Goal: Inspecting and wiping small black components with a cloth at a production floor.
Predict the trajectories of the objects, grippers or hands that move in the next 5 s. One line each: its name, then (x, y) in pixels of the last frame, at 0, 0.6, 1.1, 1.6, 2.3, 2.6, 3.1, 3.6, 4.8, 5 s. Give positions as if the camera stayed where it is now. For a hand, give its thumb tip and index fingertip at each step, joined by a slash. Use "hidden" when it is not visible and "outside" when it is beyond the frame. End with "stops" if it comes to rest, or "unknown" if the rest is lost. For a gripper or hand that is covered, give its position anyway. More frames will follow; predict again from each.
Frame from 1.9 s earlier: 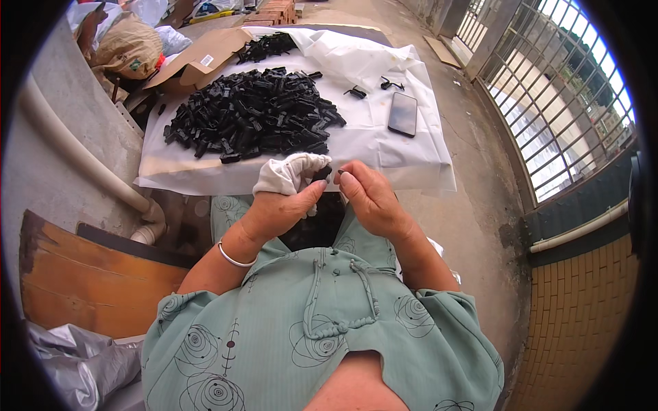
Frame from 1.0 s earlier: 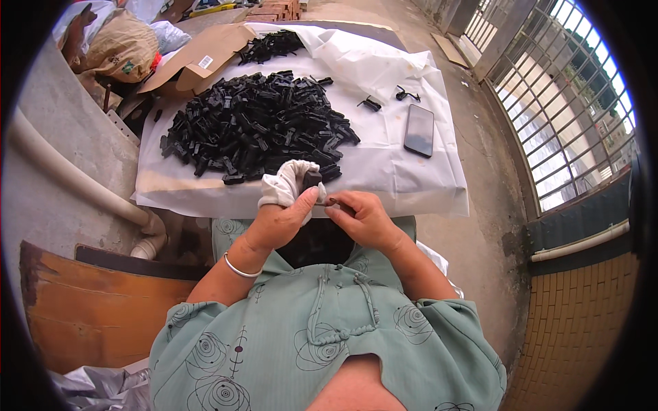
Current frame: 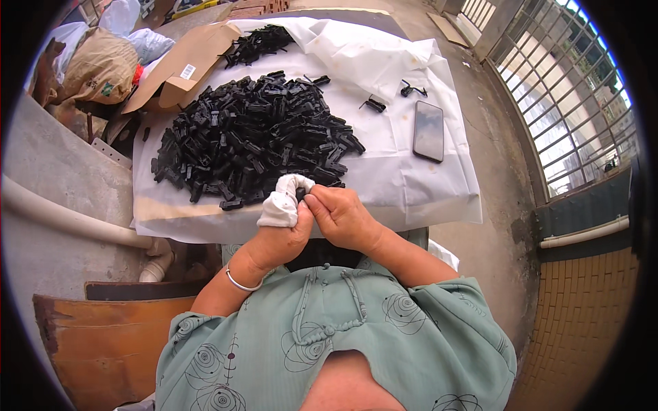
black plastic clip: (375, 105) (374, 108) (339, 140) (347, 146) (330, 134) (348, 154) (349, 151) hidden hidden hidden
black plastic clip: (406, 90) (406, 90) (406, 90) (406, 90) (406, 90) (406, 90) (406, 90) (406, 89) (357, 168) (357, 172)
left hand: (304, 203)/(310, 187) (289, 122)/(298, 98) (339, 154)/(341, 137) (344, 159)/(344, 140) (333, 145)/(334, 128) (346, 168)/(353, 152) (345, 164)/(351, 149) (299, 152)/(298, 121) (347, 177)/(357, 153) (350, 181)/(356, 155)
right hand: (308, 199)/(316, 206) (376, 119)/(386, 113) (348, 170)/(354, 151) (355, 151)/(357, 161) (353, 166)/(354, 160) (353, 160)/(357, 160) (349, 158)/(352, 168) (401, 94)/(411, 95) (357, 173)/(357, 161) (363, 180)/(363, 162)

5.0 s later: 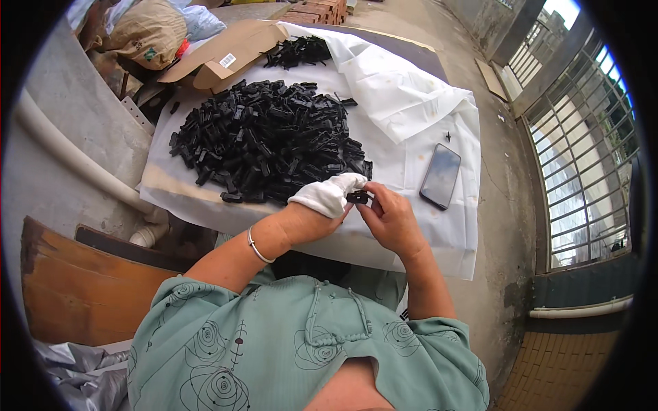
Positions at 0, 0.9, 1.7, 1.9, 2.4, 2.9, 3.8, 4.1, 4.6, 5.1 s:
black plastic clip: (357, 197) (327, 198) (308, 193) (303, 188) (324, 182) hidden hidden hidden hidden hidden
black plastic clip: hidden hidden hidden hidden hidden hidden (346, 99) (325, 128) (326, 134) (327, 140)
small trimming blade: hidden hidden (336, 196) (327, 183) hidden hidden hidden hidden hidden hidden
left hand: (349, 205)/(360, 180) (324, 205)/(332, 181) (310, 203)/(326, 187) (307, 195)/(320, 181) (322, 189)/(335, 177) (304, 125)/(312, 94) (305, 124)/(311, 104) (320, 135)/(321, 121) (329, 144)/(336, 138) (329, 148)/(334, 129)
right hand: (361, 207)/(365, 189) (331, 196)/(335, 211) (316, 200)/(326, 204) (319, 196)/(323, 206) (331, 190)/(333, 205) (348, 132)/(355, 140) (352, 108)/(356, 109) (338, 144)/(338, 141) (319, 162)/(321, 153) (333, 129)/(344, 128)

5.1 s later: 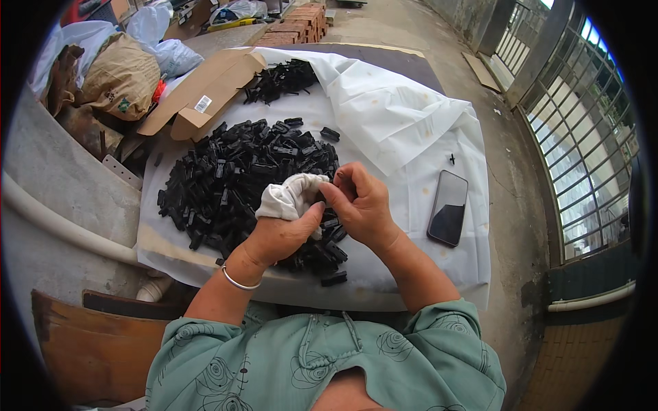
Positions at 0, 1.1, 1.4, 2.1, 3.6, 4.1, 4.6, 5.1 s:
black plastic clip: (320, 196) (322, 185) (302, 169) (318, 186) hidden hidden hidden hidden
small trimming blade: hidden hidden (340, 193) hidden (462, 86) (514, 98) (555, 122) (541, 123)
white table sheet: (377, 164) (377, 164) (377, 164) (377, 164) (378, 156) (377, 140) (384, 140) (411, 136)
bunch of untrimmed black clips: (281, 80) (281, 80) (281, 80) (281, 80) (281, 80) (281, 80) (293, 87) (361, 100)
left hand: (323, 206)/(327, 182) (327, 196)/(324, 171) (309, 180)/(310, 160) (319, 192)/(329, 175) (282, 129)/(273, 110) (262, 109)/(245, 98) (272, 100)/(272, 84) (333, 97)/(333, 84)
right hand: (324, 184)/(337, 181) (325, 186)/(330, 203) (326, 196)/(324, 185) (328, 192)/(329, 205) (452, 85)/(452, 82) (500, 93)/(495, 90) (535, 125)/(533, 114) (526, 124)/(523, 112)

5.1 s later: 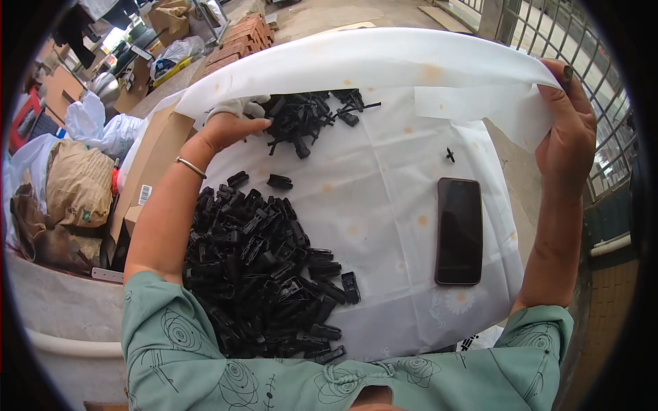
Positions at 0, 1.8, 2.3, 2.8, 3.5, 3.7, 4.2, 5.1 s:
white table sheet: (370, 159) hidden hidden hidden (321, 124) (309, 142) stops
bunch of untrimmed black clips: (300, 115) (390, 155) stops
left hand: (267, 125)/(265, 107) (224, 119)/(214, 109) (260, 163)/(267, 151) (229, 140)/(222, 127) (251, 31)/(243, 39) (288, 59)/(282, 62) (300, 191)/(305, 185) (346, 312)/(352, 297)

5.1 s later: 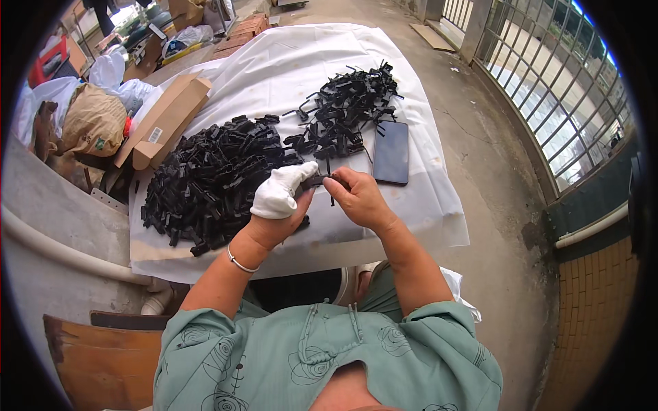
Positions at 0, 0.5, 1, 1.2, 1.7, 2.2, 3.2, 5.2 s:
black plastic clip: (315, 182) (309, 177) (326, 213) (316, 214) (303, 215) (299, 209) (302, 218) hidden
black plastic clip: hidden hidden (347, 185) (347, 185) (347, 185) (347, 185) (347, 185) (313, 207)
left hand: (309, 189)/(314, 168) (300, 180)/(302, 157) (312, 221)/(314, 198) (282, 207)/(297, 199) (300, 223)/(300, 207) (302, 220)/(300, 203) (299, 224)/(311, 203) (314, 217)/(315, 202)
right hand: (325, 181)/(332, 187) (323, 182)/(327, 168) (313, 184)/(311, 190) (309, 201)/(306, 201) (294, 233)/(305, 230) (305, 215)/(310, 223) (310, 221)/(314, 209) (319, 207)/(323, 217)

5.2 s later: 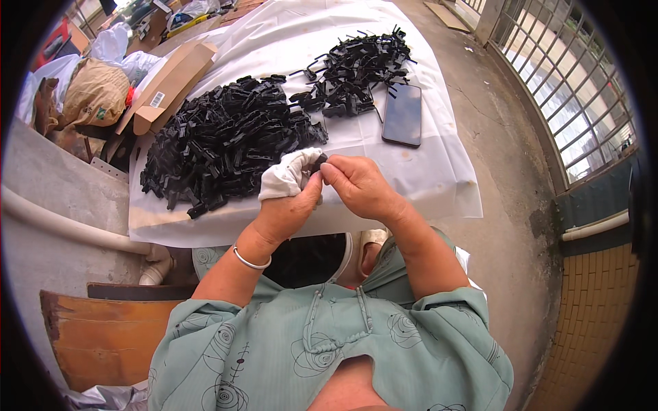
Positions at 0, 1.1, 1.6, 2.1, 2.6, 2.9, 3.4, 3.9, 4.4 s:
black plastic clip: (319, 162) (298, 156) (301, 166) (287, 159) hidden hidden hidden hidden hidden
black plastic clip: hidden hidden hidden hidden (336, 126) (315, 165) (317, 152) (308, 153) (307, 158)
small trimming blade: hidden (336, 169) (313, 173) hidden hidden hidden hidden hidden (334, 155)
left hand: (319, 176)/(321, 160) (304, 160)/(306, 142) (311, 176)/(316, 161) (295, 167)/(302, 150) (276, 139)/(285, 130) (299, 152)/(310, 149) (317, 166)/(319, 150) (311, 161)/(307, 142) (308, 163)/(315, 143)
right hand: (325, 165)/(329, 177) (327, 171)/(328, 165) (317, 169)/(324, 180) (296, 158)/(304, 169) (343, 133)/(340, 119) (325, 164)/(311, 146) (321, 149)/(329, 157) (314, 151)/(318, 165) (318, 162)/(323, 163)

